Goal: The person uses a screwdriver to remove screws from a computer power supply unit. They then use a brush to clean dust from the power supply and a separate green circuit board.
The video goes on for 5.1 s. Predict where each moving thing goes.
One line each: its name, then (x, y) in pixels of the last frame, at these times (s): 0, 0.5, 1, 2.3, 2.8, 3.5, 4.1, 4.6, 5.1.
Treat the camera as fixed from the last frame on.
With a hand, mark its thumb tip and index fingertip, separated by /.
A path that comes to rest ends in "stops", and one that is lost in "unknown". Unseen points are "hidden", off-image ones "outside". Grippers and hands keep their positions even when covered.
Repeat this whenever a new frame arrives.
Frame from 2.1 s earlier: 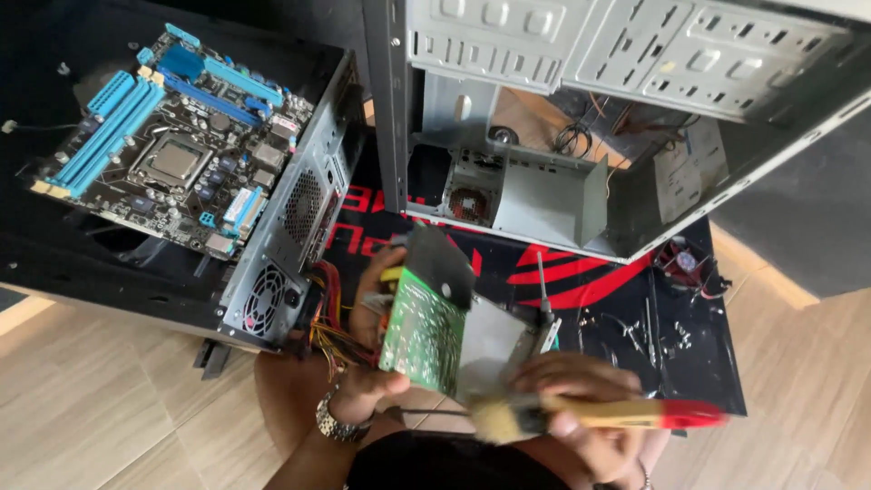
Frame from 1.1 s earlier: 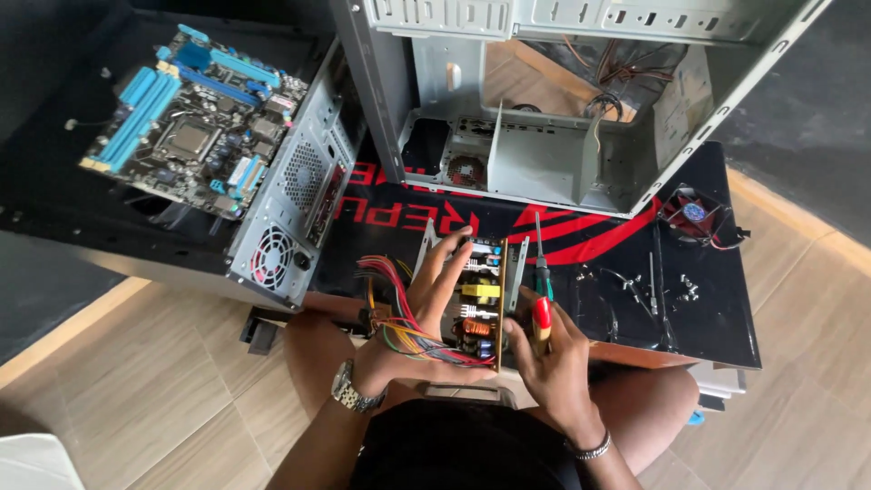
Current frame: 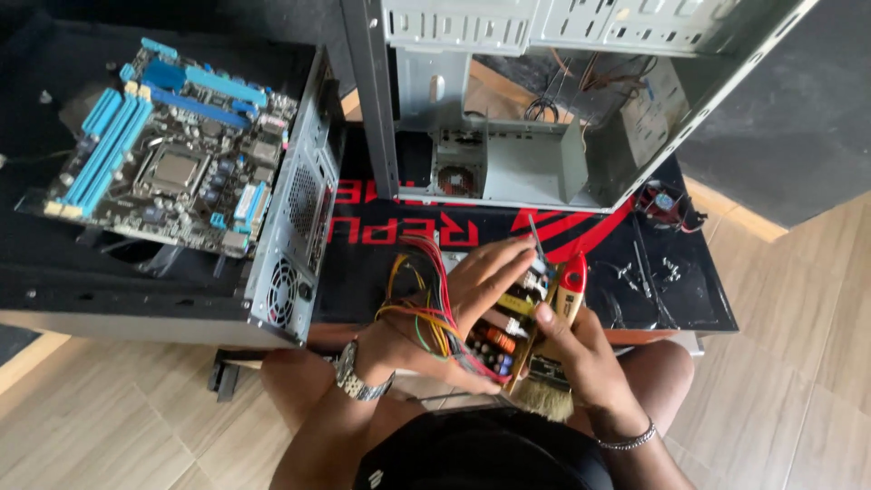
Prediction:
paintbrush with red-tipped wooden handle: (559, 333) (574, 313) (577, 320) (636, 358) (582, 310) (556, 307) (498, 317) (507, 299) (505, 295)
power supply circuit board with colored wires: (509, 321) (529, 303) (529, 293) (500, 303) (503, 320) (510, 309) (496, 294) (496, 285) (507, 297)
left hand: (514, 390)/(534, 257) (524, 385)/(561, 234) (496, 335)/(455, 277) (474, 338)/(441, 297) (473, 367)/(458, 352) (462, 328)/(473, 359) (455, 315)/(469, 337) (457, 303)/(481, 339) (475, 315)/(488, 322)
right hand: (538, 308)/(521, 310) (549, 283)/(564, 306) (556, 293)/(581, 322) (640, 348)/(598, 337) (567, 319)/(552, 293) (515, 302)/(543, 309) (473, 331)/(491, 333) (480, 298)/(499, 301) (476, 280)/(512, 301)

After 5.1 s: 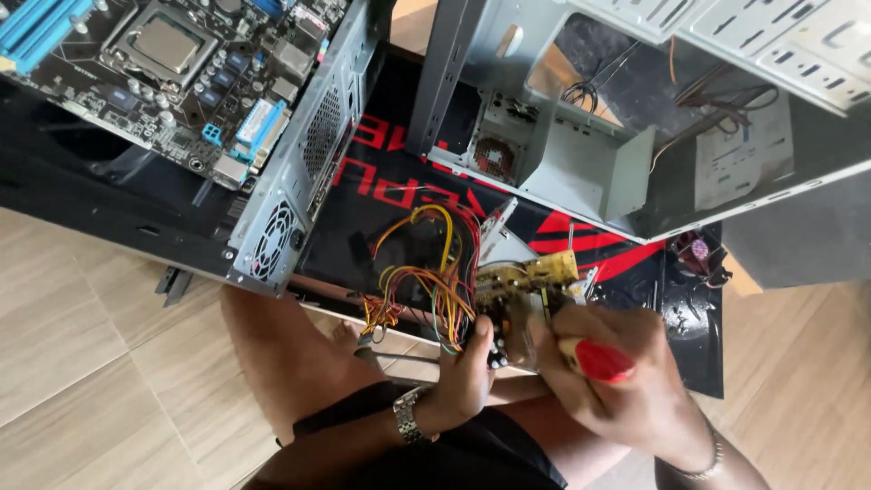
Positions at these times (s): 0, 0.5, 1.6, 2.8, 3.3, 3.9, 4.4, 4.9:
paintbrush with red-tipped wooden handle: (572, 348) (556, 350) (577, 399) (650, 340) (628, 338) (674, 276) (669, 275) (744, 324)
power supply circuit board with colored wires: (525, 306) (526, 301) (532, 304) (521, 304) (516, 301) (515, 310) (507, 306) (510, 300)
left hand: (486, 316)/(494, 325) (478, 312)/(478, 349) (476, 309)/(490, 335) (458, 308)/(522, 379) (457, 312)/(508, 364) (497, 354)/(449, 309) (487, 354)/(440, 307) (435, 298)/(483, 274)
right hand: (541, 318)/(577, 356) (517, 320)/(545, 344) (545, 378)/(579, 401) (616, 321)/(634, 358) (602, 316)/(628, 355) (680, 263)/(679, 265) (663, 275)/(645, 275) (728, 327)/(714, 323)

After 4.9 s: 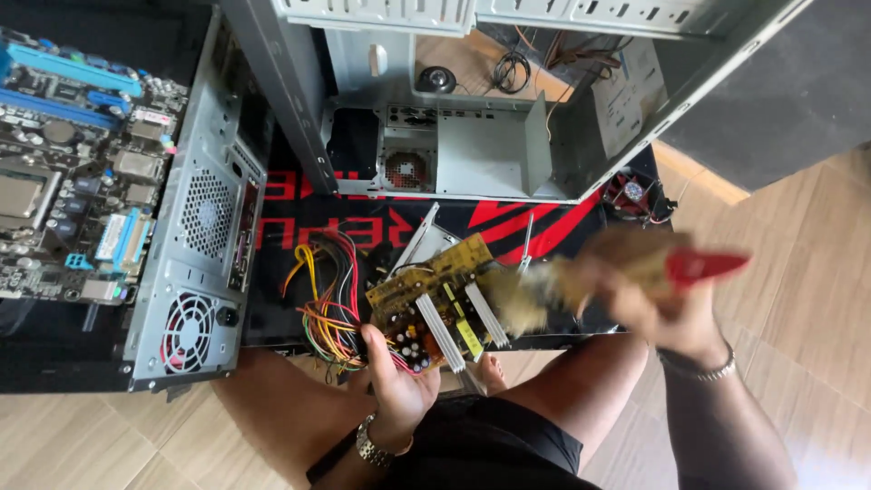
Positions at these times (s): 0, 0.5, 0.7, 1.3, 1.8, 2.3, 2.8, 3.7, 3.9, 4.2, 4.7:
paintbrush with red-tipped wooden handle: (612, 278) (619, 258) (614, 257) (568, 396) (566, 388) (575, 393) (592, 415) (614, 425) (611, 401) (612, 401) (549, 330)
power supply circuit board with colored wires: (440, 308) (444, 305) (447, 307) (447, 300) (444, 295) (445, 291) (456, 300) (458, 302) (453, 295) stops
left hand: (363, 330)/(408, 290) (361, 321)/(395, 287) (364, 323)/(395, 291) (376, 314)/(413, 284) (363, 306)/(412, 268) (369, 310)/(411, 272) (407, 324)/(412, 294) (395, 321)/(432, 304) (399, 322)/(396, 299) (454, 346)/(393, 322) (459, 341)/(397, 322)
right hand: (595, 286)/(591, 283) (599, 255)/(600, 254) (589, 256)/(598, 258) (563, 400)/(588, 402) (548, 389)/(564, 386) (551, 378)/(562, 369) (553, 397)/(571, 403) (578, 401)/(604, 411) (592, 420)/(594, 389) (585, 395)/(594, 389) (514, 318)/(548, 337)

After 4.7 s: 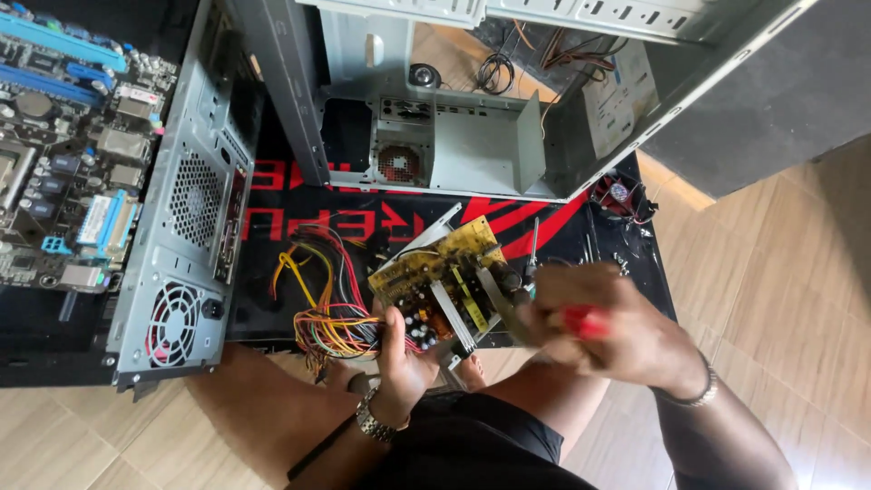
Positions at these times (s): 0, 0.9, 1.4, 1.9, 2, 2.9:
paintbrush with red-tipped wooden handle: (555, 320) (521, 378) (517, 375) (558, 340) (546, 333) (545, 327)
power supply circuit board with colored wires: (446, 289) (438, 288) (429, 268) (423, 261) (418, 257) (411, 252)
left hand: (450, 337)/(390, 317) (395, 309)/(395, 280) (440, 320)/(383, 297) (414, 300)/(371, 282) (361, 281)/(370, 258) (339, 275)/(378, 234)
right hand: (520, 309)/(553, 327) (481, 349)/(505, 362) (499, 346)/(517, 362) (555, 329)/(556, 336) (535, 329)/(539, 334) (539, 329)/(545, 336)

